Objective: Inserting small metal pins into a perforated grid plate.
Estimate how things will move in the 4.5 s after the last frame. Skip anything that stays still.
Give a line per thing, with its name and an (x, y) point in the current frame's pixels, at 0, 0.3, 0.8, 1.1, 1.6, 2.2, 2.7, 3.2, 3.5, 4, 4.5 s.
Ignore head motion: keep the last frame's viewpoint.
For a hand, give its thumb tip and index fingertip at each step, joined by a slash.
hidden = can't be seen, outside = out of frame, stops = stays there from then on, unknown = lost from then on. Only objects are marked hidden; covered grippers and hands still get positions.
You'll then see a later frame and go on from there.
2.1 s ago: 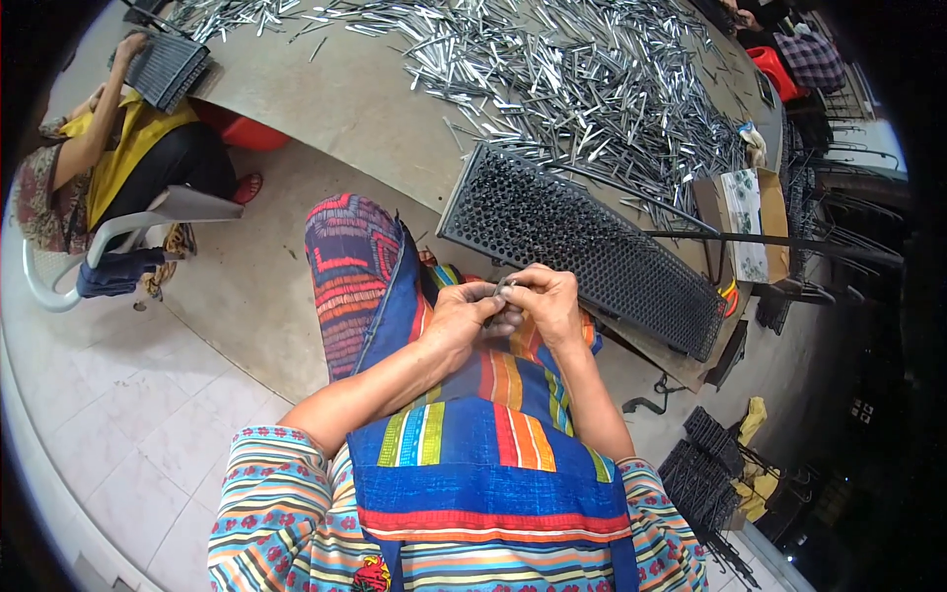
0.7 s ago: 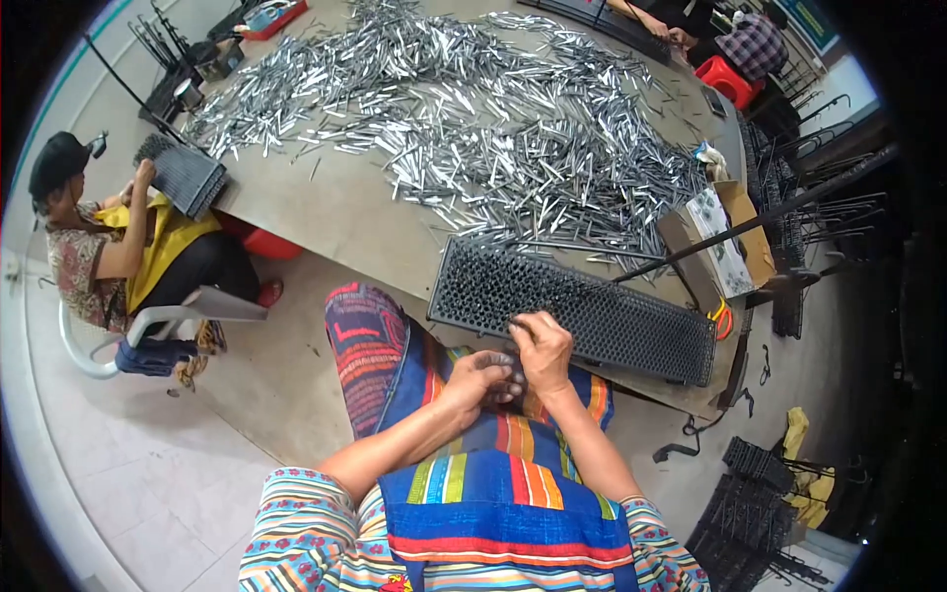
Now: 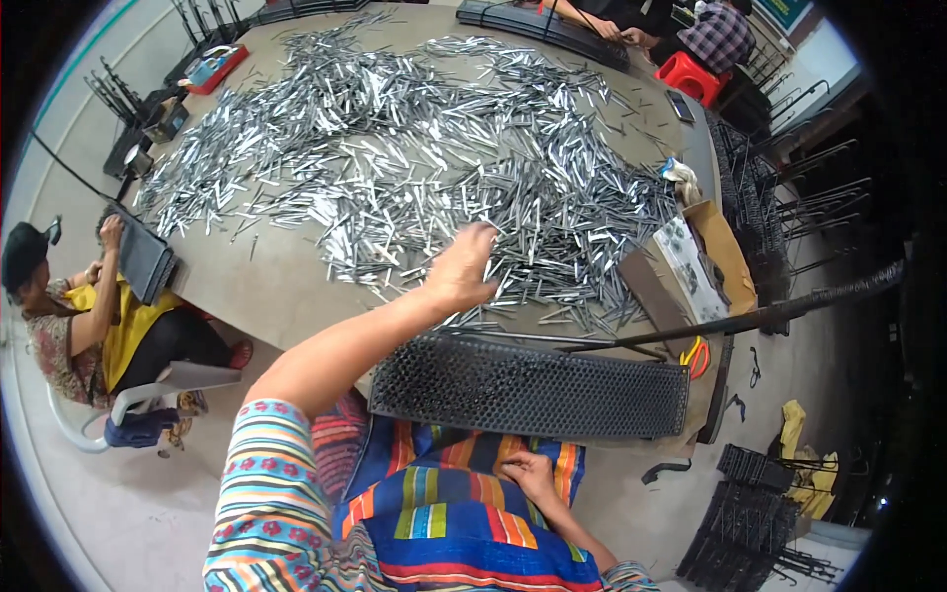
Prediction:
bunch of metal pins: hidden hidden (538, 236) (534, 238) (492, 213) (451, 214) (423, 250) (371, 271) (362, 286) (369, 278) (333, 282)
left hand: (489, 283)/(491, 234) (552, 298)/(563, 250) (560, 292)/(562, 234) (546, 283)/(555, 238) (504, 237)/(494, 221) (475, 219)/(461, 205) (434, 245)/(436, 236) (390, 284)/(388, 275) (380, 296)/(361, 275) (386, 286)/(357, 260) (342, 264)/(340, 261)
right hand: (504, 467)/(502, 462) (503, 462)/(504, 457) (496, 460)/(499, 459) (493, 457)/(498, 457) (495, 465)/(496, 456) (504, 222)/(477, 225) (442, 222)/(430, 236) (437, 218)/(430, 229) (447, 300)/(451, 278) (619, 407)/(627, 398) (676, 393)/(675, 403)

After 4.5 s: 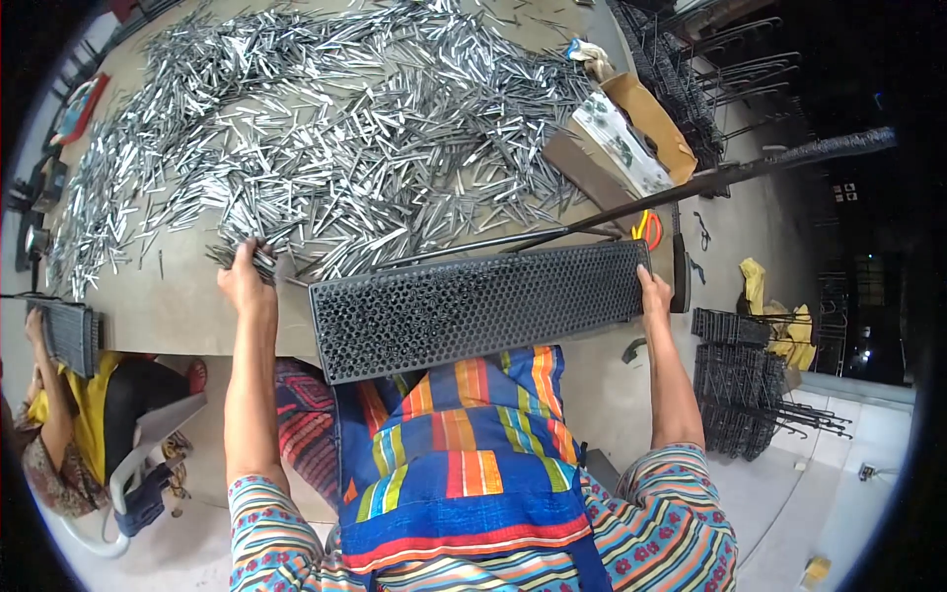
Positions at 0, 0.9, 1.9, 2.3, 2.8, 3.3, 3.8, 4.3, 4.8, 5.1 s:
black perforated grid plate with hanger rod: (485, 308) (412, 306) stops
bunch of metal pins: (249, 262) (479, 410) (444, 359) (429, 355) (430, 333) (434, 329) (429, 325) (438, 329) stops
small metal pin: hidden hidden (470, 354) (475, 333) (465, 261) (448, 266) hidden hidden hidden hidden
small metal pin: hidden hidden hidden hidden hidden hidden hidden (465, 320) (491, 261) (475, 265)
left hand: (252, 239)/(249, 237) (493, 422)/(503, 400) (470, 371)/(468, 357) (453, 364)/(455, 355) (455, 346)/(451, 331) (457, 341)/(452, 329) (454, 337)/(448, 319) (462, 342)/(461, 330) stops
right hand: (639, 271)/(640, 280) (468, 372)/(444, 352) (471, 357)/(471, 357) (486, 316)/(484, 311) (468, 265)/(469, 256) (457, 270)/(459, 261) (459, 277)/(453, 265) (462, 314)/(465, 313) (484, 267)/(487, 260) (472, 269)/(475, 261)

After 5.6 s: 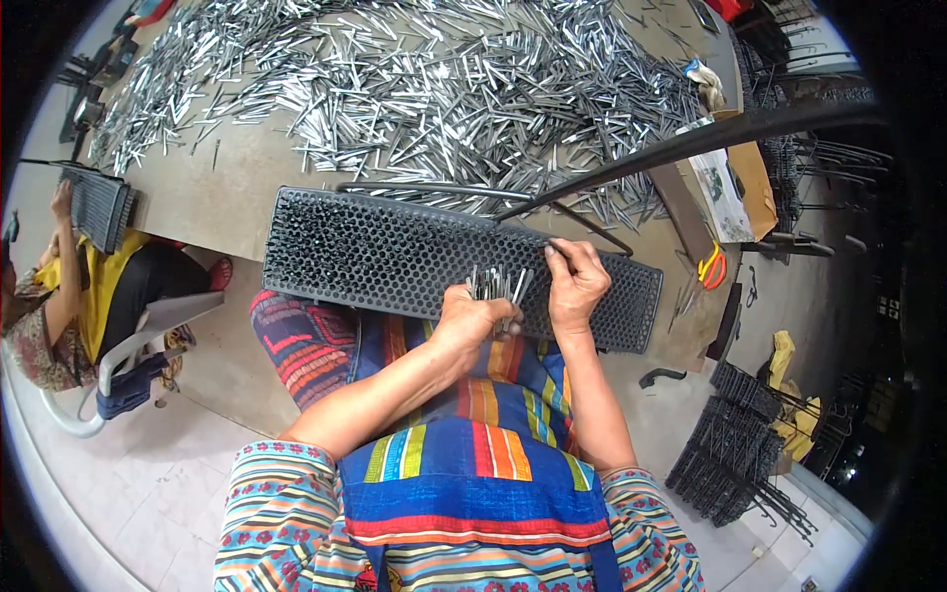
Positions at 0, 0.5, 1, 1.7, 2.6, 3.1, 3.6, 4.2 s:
bunch of metal pins: (496, 292) (494, 296) (496, 296) (494, 297) (483, 298) (480, 297) (485, 299) (450, 289)
small metal pin: hidden (529, 298) (573, 249) hidden hidden hidden hidden hidden
small metal pin: hidden hidden hidden hidden hidden hidden (506, 295) (494, 230)
left hand: (516, 311)/(515, 304) (517, 316)/(521, 310) (514, 315)/(516, 308) (512, 313)/(516, 304) (502, 315)/(505, 304) (499, 315)/(503, 304) (503, 316)/(506, 306) (469, 305)/(471, 292)
right hand: (551, 251)/(555, 241) (540, 281)/(540, 277) (569, 250)/(573, 246) (548, 267)/(551, 258) (560, 244)/(562, 237) (564, 250)/(565, 243) (511, 290)/(511, 278) (491, 228)/(498, 227)

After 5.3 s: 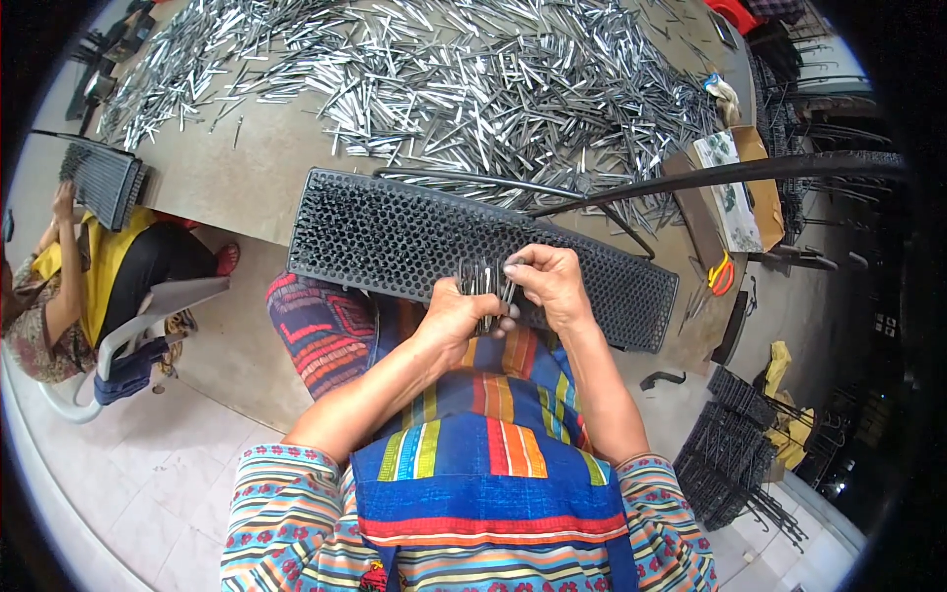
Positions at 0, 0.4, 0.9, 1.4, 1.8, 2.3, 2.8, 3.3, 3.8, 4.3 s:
bunch of metal pins: (482, 286) (477, 281) (482, 283) (485, 282) (486, 282) (487, 280) (490, 280) (488, 285) (496, 287) (501, 288)
small metal pin: (511, 284) (519, 275) (536, 229) (528, 231) hidden hidden hidden hidden hidden hidden
small metal pin: hidden hidden hidden hidden (508, 278) (548, 229) (538, 232) hidden hidden hidden
small metal pin: hidden hidden hidden hidden hidden hidden hidden (538, 271) (565, 239) hidden
left hand: (503, 306)/(508, 291) (498, 298)/(503, 288) (501, 298)/(503, 289) (503, 297)/(506, 290) (505, 299)/(508, 287) (509, 296)/(512, 287) (511, 295)/(513, 284) (514, 301)/(514, 288) (517, 303)/(518, 294) (522, 306)/(523, 298)
right hand: (506, 268)/(505, 266) (529, 263)/(530, 258) (532, 232)/(538, 227) (527, 234)/(532, 227) (515, 254)/(516, 246) (549, 229)/(554, 227) (542, 244)/(544, 234) (553, 258)/(556, 255) (559, 243)/(563, 238) (532, 269)/(532, 265)

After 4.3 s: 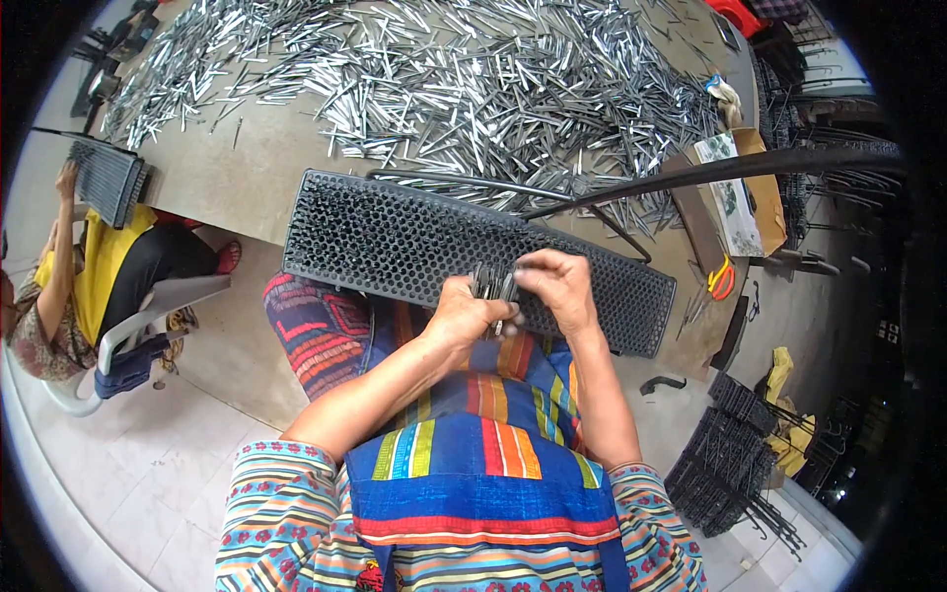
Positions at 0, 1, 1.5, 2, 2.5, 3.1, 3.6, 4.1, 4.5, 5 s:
bunch of metal pins: (494, 290) (490, 291) (497, 293) (490, 292) (468, 286) stops
small metal pin: hidden (530, 302) (570, 244) hidden hidden hidden hidden hidden hidden hidden
small metal pin: hidden hidden hidden (521, 283) (532, 232) (512, 236) hidden hidden hidden hidden
small metal pin: hidden hidden hidden hidden hidden hidden (495, 282) (502, 281) (507, 289) (538, 235)
left hand: (515, 308)/(516, 300) (509, 303)/(514, 299) (510, 308)/(514, 299) (510, 312)/(513, 302) (489, 301)/(492, 290) (486, 296)/(489, 285) (493, 299)/(494, 287) (493, 301)/(499, 292) (497, 304)/(501, 292) (491, 299)/(491, 289)
right hand: (525, 271)/(525, 267) (536, 284)/(536, 283) (567, 250)/(571, 244) (540, 266)/(542, 256) (528, 236)/(531, 232) (515, 246)/(516, 233) (496, 279)/(495, 270) (506, 274)/(511, 256) (511, 275)/(512, 268) (534, 238)/(538, 233)

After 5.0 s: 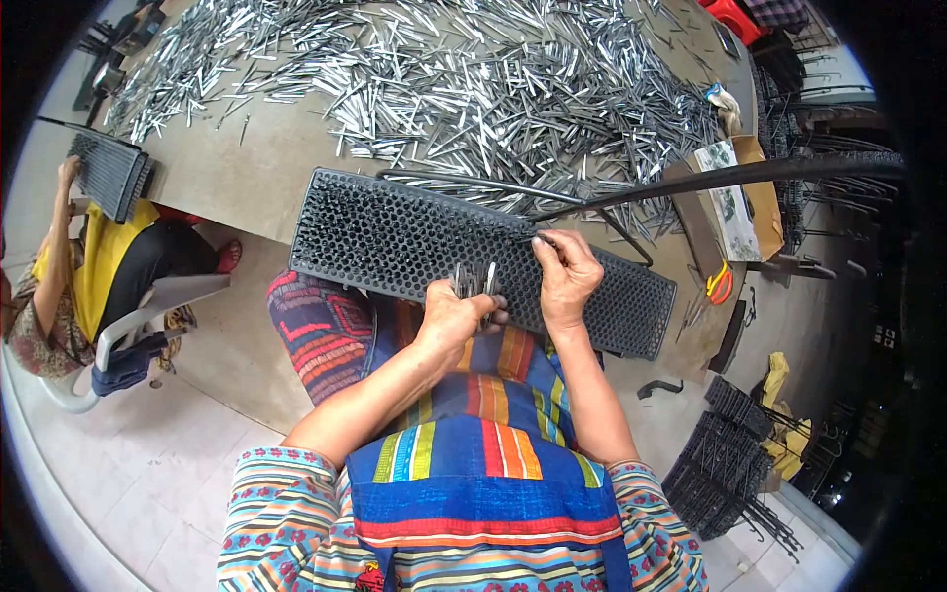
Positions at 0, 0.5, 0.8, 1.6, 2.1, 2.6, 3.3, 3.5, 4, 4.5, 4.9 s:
small metal pin: hidden hidden hidden (511, 296) (514, 298) (557, 246) (539, 250) (542, 246) hidden hidden hidden
small metal pin: hidden hidden hidden hidden hidden hidden hidden hidden hidden (502, 305) (514, 231)
left hand: (496, 301)/(497, 291) (496, 301)/(499, 290) (499, 302)/(503, 289) (507, 312)/(512, 302) (508, 310)/(514, 307) (500, 305)/(505, 292) (502, 304)/(506, 289) (503, 303)/(506, 290) (503, 304)/(505, 293) (493, 308)/(498, 295) (481, 303)/(484, 291)
right hand: (539, 241)/(543, 237) (532, 244)/(536, 237) (533, 247)/(533, 238) (512, 293)/(514, 289) (516, 292)/(516, 286) (557, 253)/(559, 246) (542, 255)/(545, 248) (547, 251)/(550, 244) (541, 252)/(539, 239) (511, 281)/(512, 280) (513, 233)/(517, 227)

